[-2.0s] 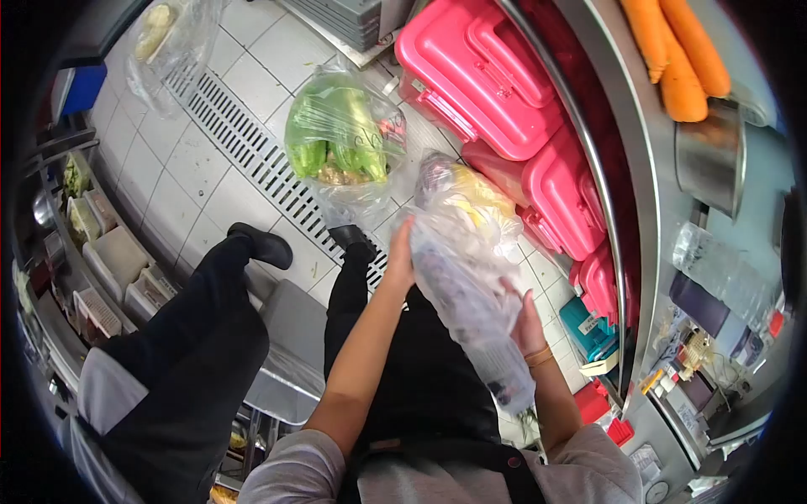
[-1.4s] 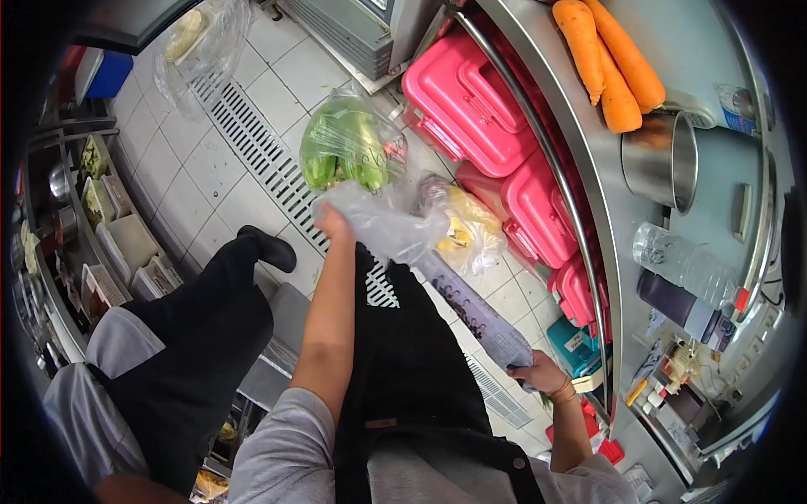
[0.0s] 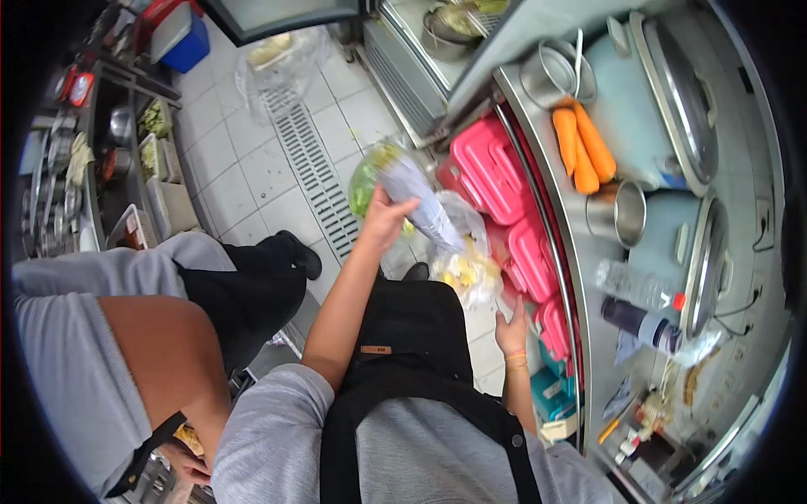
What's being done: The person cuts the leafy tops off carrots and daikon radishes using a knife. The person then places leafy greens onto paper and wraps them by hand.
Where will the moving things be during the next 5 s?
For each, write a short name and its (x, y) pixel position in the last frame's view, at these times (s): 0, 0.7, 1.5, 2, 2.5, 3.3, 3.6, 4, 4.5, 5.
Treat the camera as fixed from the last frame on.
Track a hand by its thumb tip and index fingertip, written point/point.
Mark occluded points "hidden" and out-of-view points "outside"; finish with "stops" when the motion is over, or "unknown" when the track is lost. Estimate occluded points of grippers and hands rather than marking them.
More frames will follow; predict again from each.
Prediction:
newspaper-wrapped bundle of greens: (419, 202) (499, 181) (407, 55) outside hidden hidden hidden hidden hidden hidden
left hand: (405, 191)/(399, 171) (500, 148)/(513, 147) outside outside outside outside outside outside outside (348, 171)/(358, 175)
right hand: (503, 309)/(519, 291) (518, 224)/(496, 209) (331, 121)/(385, 105) (387, 3)/(455, 8) outside/(549, 7) outside/(523, 4) (393, 40)/(403, 52) (359, 163)/(353, 170) (308, 214)/(303, 218) (329, 209)/(326, 214)

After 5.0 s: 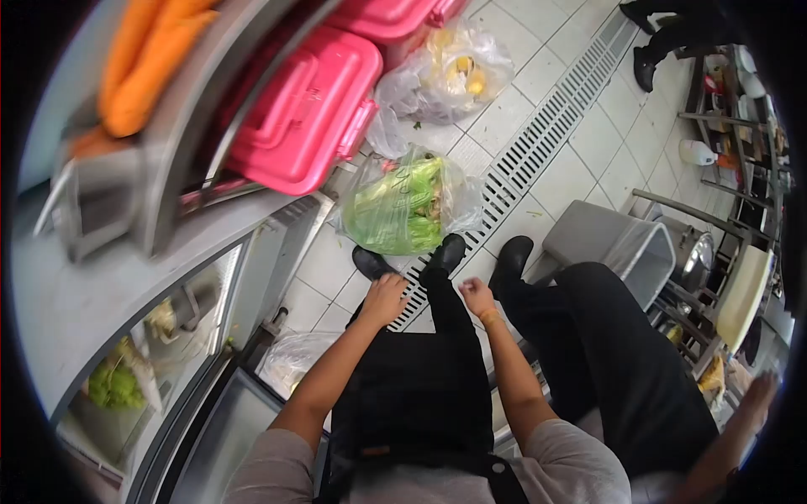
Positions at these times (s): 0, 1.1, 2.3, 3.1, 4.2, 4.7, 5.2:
large clear produce bag: (406, 204) (441, 233) (426, 238) (434, 234) (432, 238) (426, 211) (426, 211)
green bag of leafy greens: (385, 229) (445, 256) (422, 264) (353, 223) (497, 289) (467, 331) (469, 328)
green plastic bag: hidden (421, 226) (421, 226) (421, 226) (421, 226) (419, 212) (417, 209)
white daikon radish: hidden (430, 227) (430, 227) (430, 227) (430, 227) (429, 211) (423, 209)
left hand: (407, 299)/(406, 284) (433, 285)/(425, 286) (401, 306)/(403, 295) (394, 302)/(392, 294) (411, 312)/(412, 299) (426, 258)/(400, 233) (417, 259)/(396, 234)
right hand: (459, 287)/(465, 285) (451, 247)/(445, 244) (432, 282)/(425, 263) (403, 234)/(390, 221) (525, 321)/(528, 312) (489, 358)/(482, 356) (490, 355)/(484, 349)

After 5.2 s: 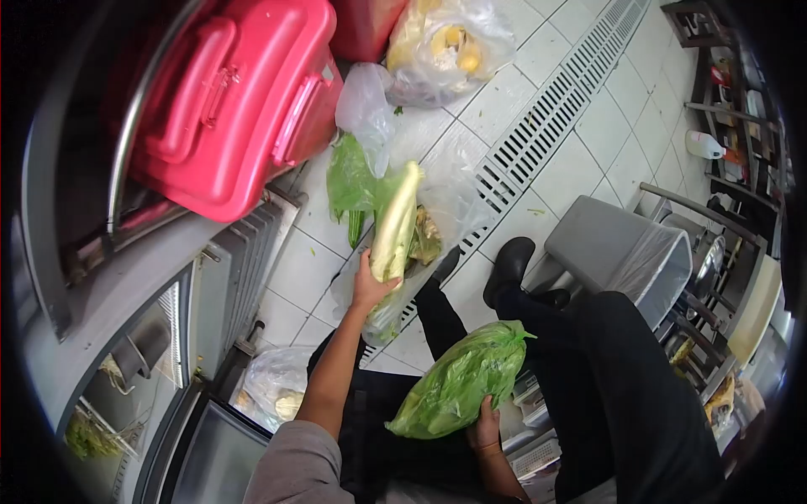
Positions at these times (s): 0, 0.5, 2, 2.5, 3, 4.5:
green plastic bag: (395, 220) (333, 190) hidden hidden hidden hidden
white daikon radish: (390, 220) (321, 189) hidden hidden hidden hidden
white daikon radish: (402, 220) (349, 175) hidden hidden hidden hidden
left hand: (398, 278)/(372, 249) (351, 288)/(330, 265) unknown

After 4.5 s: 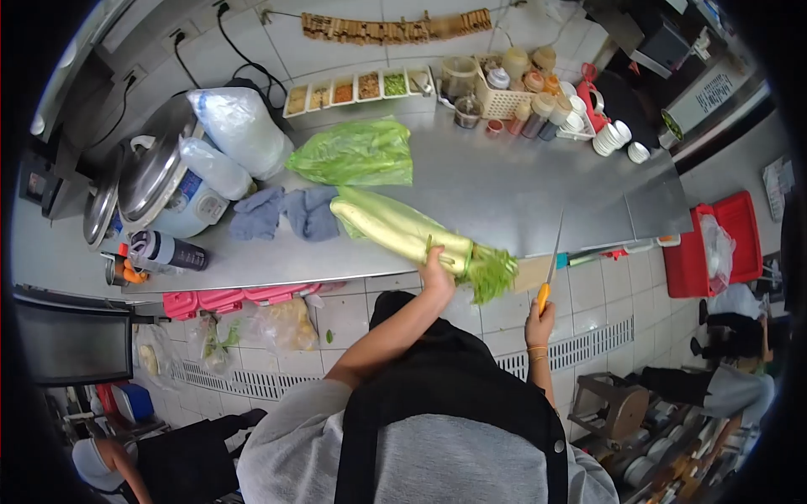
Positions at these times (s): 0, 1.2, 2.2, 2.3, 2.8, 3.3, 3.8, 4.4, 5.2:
green plastic bag: (391, 224) (397, 212) (391, 205) (390, 208) (391, 207) (356, 190) (330, 216) (338, 211) (419, 196)
white daikon radish: (401, 220) (414, 202) (402, 197) (400, 198) (395, 195) (424, 196) (408, 208) (397, 211) (556, 106)
white daikon radish: (391, 234) (403, 221) (393, 217) (394, 220) (398, 217) (423, 215) (404, 227) (399, 230) (566, 141)
orange-handled knife: (552, 265) (537, 204) (524, 205) stops
left hand: (438, 246)/(432, 237) (464, 242)/(465, 237) (461, 227)/(462, 218) (454, 232)/(460, 223) (443, 173)/(452, 165) (320, 168)/(324, 159) (248, 204)/(247, 192) (331, 185)/(331, 191) (343, 227)/(344, 215)
right hand: (535, 298)/(540, 303) (535, 238)/(547, 235) (464, 221)/(471, 217) (467, 223)/(474, 218) (470, 232)/(470, 221) (496, 229)/(496, 221) (471, 224)/(476, 223) (404, 242)/(395, 197) (512, 154)/(542, 108)

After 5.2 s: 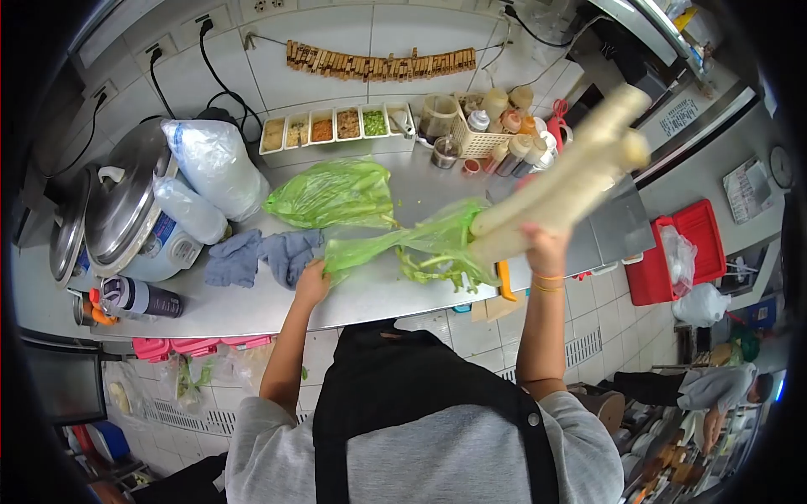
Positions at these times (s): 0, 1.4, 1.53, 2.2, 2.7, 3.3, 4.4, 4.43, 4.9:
green plastic bag: (403, 242) (461, 254) (435, 258) (500, 197) (461, 209) (458, 219) (479, 256) (478, 258) (295, 264)
white daikon radish: (555, 170) (587, 218) (581, 224) (629, 253) (610, 272) (617, 263) (658, 304) (658, 300) (696, 301)
white daikon radish: (564, 205) (587, 244) (581, 251) (619, 290) (611, 307) (614, 301) (637, 338) (640, 333) (678, 322)
left hand: (328, 274)/(328, 262) (431, 263)/(432, 248) (391, 249)/(387, 233) (469, 246)/(463, 197) (435, 285)/(446, 237) (420, 290)/(441, 232) (452, 254)/(449, 242) (447, 258)/(444, 246) (274, 287)/(271, 279)
right hand: (521, 224)/(545, 174) (603, 238)/(598, 206) (622, 247)/(612, 218) (615, 303)/(643, 235) (656, 315)/(652, 254) (648, 326)/(657, 241) (660, 377)/(697, 291) (664, 371)/(697, 292) (701, 338)/(713, 295)

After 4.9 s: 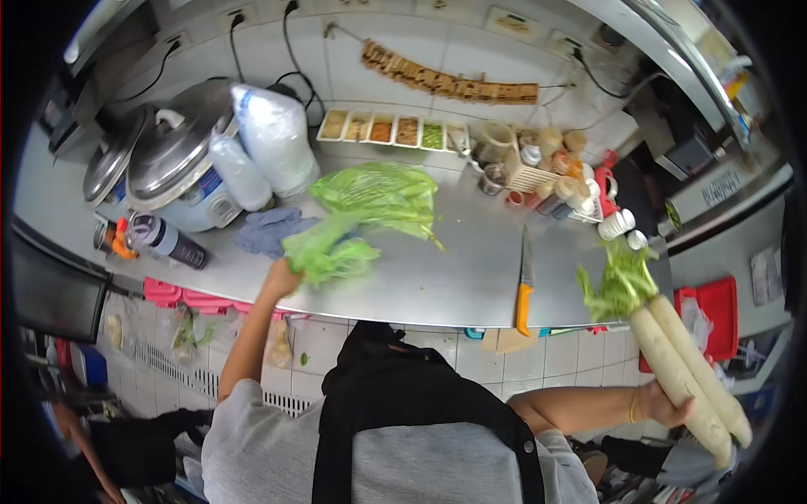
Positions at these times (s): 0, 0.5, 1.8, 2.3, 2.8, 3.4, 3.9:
green plastic bag: (328, 249) (305, 212) (463, 207) stops
white daikon radish: (700, 365) (428, 245) (451, 261) stops
white daikon radish: (678, 384) (430, 268) (439, 285) (439, 285) (420, 287) (422, 285) (428, 285)
orange-handled knife: (525, 280) hidden (540, 308) (479, 359) (479, 362) (478, 354) (473, 347)
left hand: (302, 266)/(301, 258) (276, 228)/(279, 222) (458, 199)/(464, 181) (479, 272)/(483, 249) (471, 308)/(477, 292) (466, 312)/(475, 298) (469, 314)/(478, 299)
right hand: (697, 401)/(717, 363) (434, 279)/(431, 239) (527, 337)/(526, 341) (483, 368)/(488, 368) (484, 371)/(488, 373) (483, 359)/(487, 362) (474, 358)/(478, 360)

